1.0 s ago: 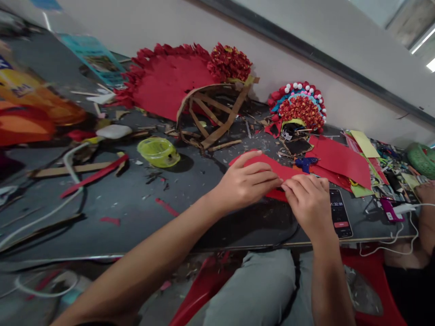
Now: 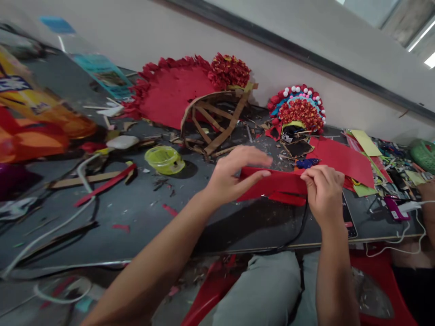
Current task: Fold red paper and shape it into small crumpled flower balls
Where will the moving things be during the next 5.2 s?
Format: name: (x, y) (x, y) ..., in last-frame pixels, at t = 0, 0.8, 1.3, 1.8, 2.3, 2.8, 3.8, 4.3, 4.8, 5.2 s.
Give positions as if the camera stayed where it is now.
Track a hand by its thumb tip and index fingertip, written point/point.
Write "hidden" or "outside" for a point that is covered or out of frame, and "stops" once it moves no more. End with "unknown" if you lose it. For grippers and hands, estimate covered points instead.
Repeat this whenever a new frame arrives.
creased red paper sheet: (277, 183) (279, 166) (280, 177) (288, 164) (283, 160) (284, 154) (287, 176) (279, 179) stops
left hand: (268, 174)/(267, 163) (242, 147)/(245, 149) (234, 141)/(236, 162) (258, 160)/(253, 135) (250, 152)/(251, 137) (246, 147)/(242, 133) (262, 168)/(266, 168) (272, 182)/(274, 183) (264, 173)/(265, 177) (254, 162)/(252, 167)
right hand: (304, 176)/(303, 178) (316, 171)/(304, 167) (313, 177)/(312, 171) (321, 175)/(323, 172) (315, 179)/(312, 166) (315, 172)/(322, 160) (315, 170)/(318, 162) (283, 182)/(281, 182) (289, 178)/(286, 180) (314, 175)/(311, 176)

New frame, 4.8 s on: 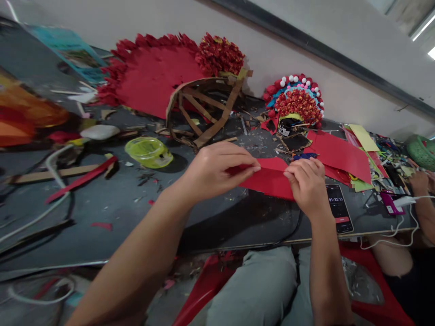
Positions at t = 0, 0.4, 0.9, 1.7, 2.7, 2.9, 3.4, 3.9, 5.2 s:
creased red paper sheet: (272, 177) (273, 174) (278, 185) (277, 177) (282, 175) (278, 176) (274, 173) (274, 142) (307, 163)
left hand: (258, 167)/(260, 172) (247, 155)/(246, 160) (269, 176)/(268, 178) (271, 179)/(269, 182) (237, 144)/(238, 148) (260, 166)/(260, 156) (242, 148)/(245, 154) (213, 124)/(217, 129) (264, 156)/(257, 146)
right hand: (285, 173)/(282, 175) (312, 170)/(308, 171) (290, 178)/(291, 179) (280, 179)/(276, 182) (306, 173)/(301, 174) (302, 174)/(297, 175) (305, 174)/(302, 178) (321, 172)/(322, 166) (331, 168)/(328, 162)

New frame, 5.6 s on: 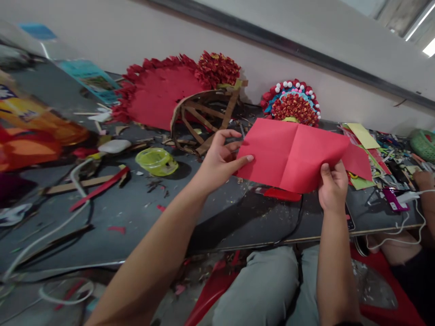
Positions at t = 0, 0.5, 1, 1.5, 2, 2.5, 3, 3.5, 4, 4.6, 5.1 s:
creased red paper sheet: (289, 156) (290, 166) (280, 157) (280, 156) (277, 168) (282, 181) (293, 170) (272, 208) (272, 193) (279, 171) (285, 166)
left hand: (254, 158)/(242, 140) (263, 175)/(259, 154) (251, 155)/(248, 145) (256, 161)/(256, 153) (280, 174)/(282, 175) (238, 176)/(241, 178) (210, 145)/(220, 134) (280, 165)/(281, 168) (274, 161)/(271, 148) (252, 145)/(252, 137) (274, 176)/(271, 147)
right hand: (323, 165)/(322, 153) (326, 162)/(340, 152) (313, 170)/(316, 159) (312, 166)/(308, 165) (288, 176)/(284, 176) (313, 169)/(309, 170) (341, 166)/(337, 167) (363, 168)/(355, 173) (316, 177)/(312, 169) (293, 173)/(290, 165) (294, 169)/(289, 163)

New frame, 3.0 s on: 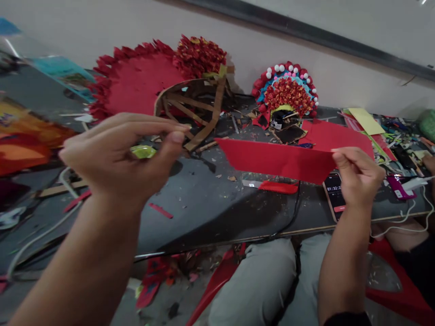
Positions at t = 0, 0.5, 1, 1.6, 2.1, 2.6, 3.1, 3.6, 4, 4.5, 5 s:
creased red paper sheet: (282, 160) (257, 203) (261, 186) (269, 162) (275, 157) (262, 140) (274, 154) (281, 142) (291, 157) (288, 146) (256, 141)
left hand: (182, 136)/(189, 122) (263, 155)/(267, 158) (259, 151)/(258, 138) (238, 135)/(239, 127) (261, 168)/(261, 137) (258, 154)/(248, 135) (257, 158)/(261, 144) (252, 163)/(253, 155) (273, 187)/(273, 156) (256, 161)/(259, 154) (238, 157)/(255, 154)
right hand: (336, 154)/(331, 155) (360, 154)/(351, 161) (309, 167)/(305, 159) (284, 164)/(281, 156) (284, 159)/(280, 154) (264, 168)/(281, 140) (273, 167)/(278, 151) (283, 171)/(289, 157) (284, 170)/(284, 163) (303, 157)/(306, 151) (325, 164)/(335, 138)

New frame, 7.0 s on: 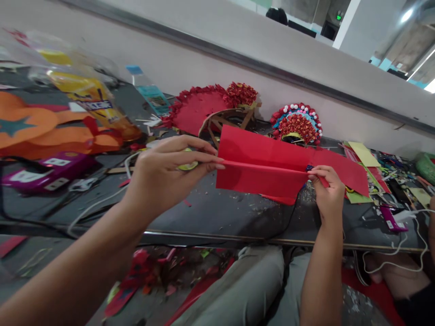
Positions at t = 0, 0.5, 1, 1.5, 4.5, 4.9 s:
creased red paper sheet: (263, 167) (263, 173) (263, 183) (258, 179) hidden (253, 166)
left hand: (222, 158)/(221, 163) (256, 172)/(251, 168) (261, 175)/(255, 180) (256, 193)/(256, 192) unknown
right hand: (311, 173)/(308, 175) (304, 169)/(299, 171) (301, 168)/(297, 169) (263, 186)/(254, 186) (276, 180)/(283, 169) (273, 180)/(276, 174)

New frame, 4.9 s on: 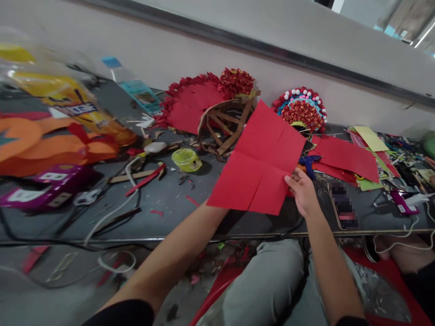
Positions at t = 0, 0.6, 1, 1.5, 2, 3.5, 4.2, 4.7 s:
creased red paper sheet: (262, 163) (291, 166) (301, 166) (300, 166) (300, 173) (297, 189) (280, 212) (285, 213)
right hand: (285, 176)/(286, 169) (321, 171)/(322, 171) (345, 172)/(346, 172) (345, 176)/(348, 172) (350, 177)/(349, 177) (346, 184)/(346, 188) (293, 207)/(286, 200) (316, 210)/(314, 208)

